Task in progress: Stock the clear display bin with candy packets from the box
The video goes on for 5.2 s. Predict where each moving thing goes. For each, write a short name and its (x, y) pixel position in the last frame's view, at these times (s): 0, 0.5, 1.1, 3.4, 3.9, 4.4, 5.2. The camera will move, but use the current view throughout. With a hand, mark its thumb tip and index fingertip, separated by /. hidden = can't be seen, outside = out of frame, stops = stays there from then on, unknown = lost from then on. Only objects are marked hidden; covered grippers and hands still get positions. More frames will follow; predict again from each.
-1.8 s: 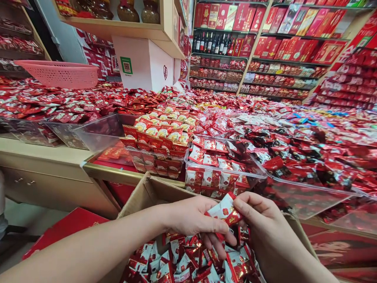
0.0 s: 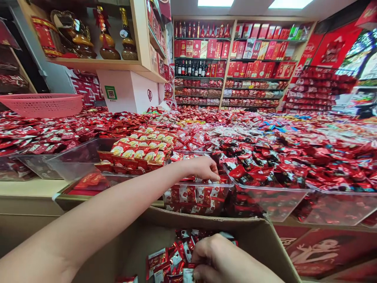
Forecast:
left hand: (218, 181)/(215, 180) (214, 193)/(219, 188) (219, 190)/(223, 189) (211, 182)/(210, 173) (209, 212)/(213, 206) outside/(175, 263) (195, 249)/(198, 230)
right hand: (200, 276)/(195, 279) (196, 270)/(199, 274) (202, 270)/(204, 275) unknown

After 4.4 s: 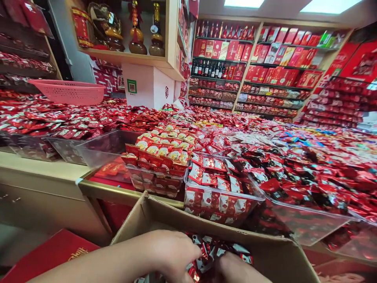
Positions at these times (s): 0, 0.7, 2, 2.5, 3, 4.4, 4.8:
red and white candy packet: hidden (231, 248) hidden hidden (234, 221) hidden hidden
left hand: outside/(196, 267) (230, 261)/(228, 240) (195, 182)/(202, 183) (199, 183)/(204, 186) (199, 173)/(208, 178) (198, 179)/(205, 175) (200, 176)/(205, 169)
right hand: (220, 280)/outside (234, 234)/(236, 240) unknown

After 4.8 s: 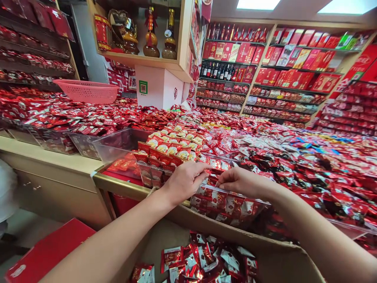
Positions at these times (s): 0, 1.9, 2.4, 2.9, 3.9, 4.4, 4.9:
red and white candy packet: hidden hidden hidden hidden (229, 243) (230, 251) hidden
left hand: (208, 174)/(213, 169) (202, 169)/(209, 165) (206, 173)/(213, 165) (206, 174)/(214, 165) (234, 243)/(239, 199) (229, 278)/(245, 216) (208, 177)/(216, 170)

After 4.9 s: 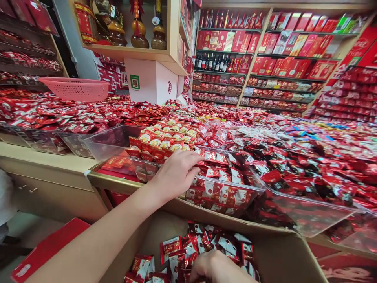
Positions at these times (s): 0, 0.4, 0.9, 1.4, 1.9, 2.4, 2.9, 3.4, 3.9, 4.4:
red and white candy packet: hidden hidden (213, 227) (228, 161) (205, 161) (212, 164) (208, 171) (208, 171) (205, 170) hidden
left hand: (198, 169)/(207, 161) (198, 167)/(203, 161) (211, 239)/(227, 186) (197, 171)/(201, 167) (209, 174)/(209, 153) (194, 167)/(199, 157) (194, 166)/(201, 162) (193, 165)/(200, 163) (195, 167)/(202, 164) (202, 165)/(209, 163)
right hand: outside outside (216, 220)/(211, 226) (236, 164)/(233, 162) (215, 168)/(214, 159) (218, 166)/(222, 167) (216, 176)/(213, 171) (218, 175)/(218, 176) (212, 172)/(213, 175) (230, 264)/(225, 275)

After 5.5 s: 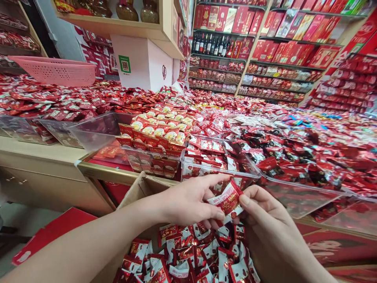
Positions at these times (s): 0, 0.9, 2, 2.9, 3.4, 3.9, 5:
red and white candy packet: (227, 201) (221, 215) (229, 148) (191, 145) hidden hidden hidden
left hand: (228, 217)/(231, 178) (220, 226)/(215, 223) (203, 160)/(204, 153) (175, 135)/(175, 126) (181, 140)/(181, 132) (215, 180)/(224, 176) (223, 228)/(224, 232)
right hand: (241, 198)/(242, 205) (229, 216)/(226, 210) (230, 147)/(232, 148) (191, 141)/(202, 144) (191, 151)/(196, 152) (244, 273)/(229, 268) (223, 241)/(218, 221)

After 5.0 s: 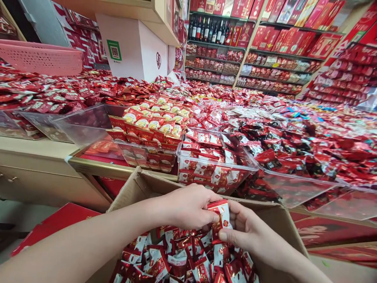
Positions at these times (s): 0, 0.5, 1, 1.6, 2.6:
red and white candy packet: (220, 219) (253, 142) (237, 151) (223, 158) hidden
left hand: (219, 222)/(220, 225) (201, 157)/(208, 152) (202, 157)/(207, 156) (203, 158)/(206, 158) (203, 160)/(211, 150)
right hand: (219, 235)/(215, 215) (263, 153)/(255, 138) unknown

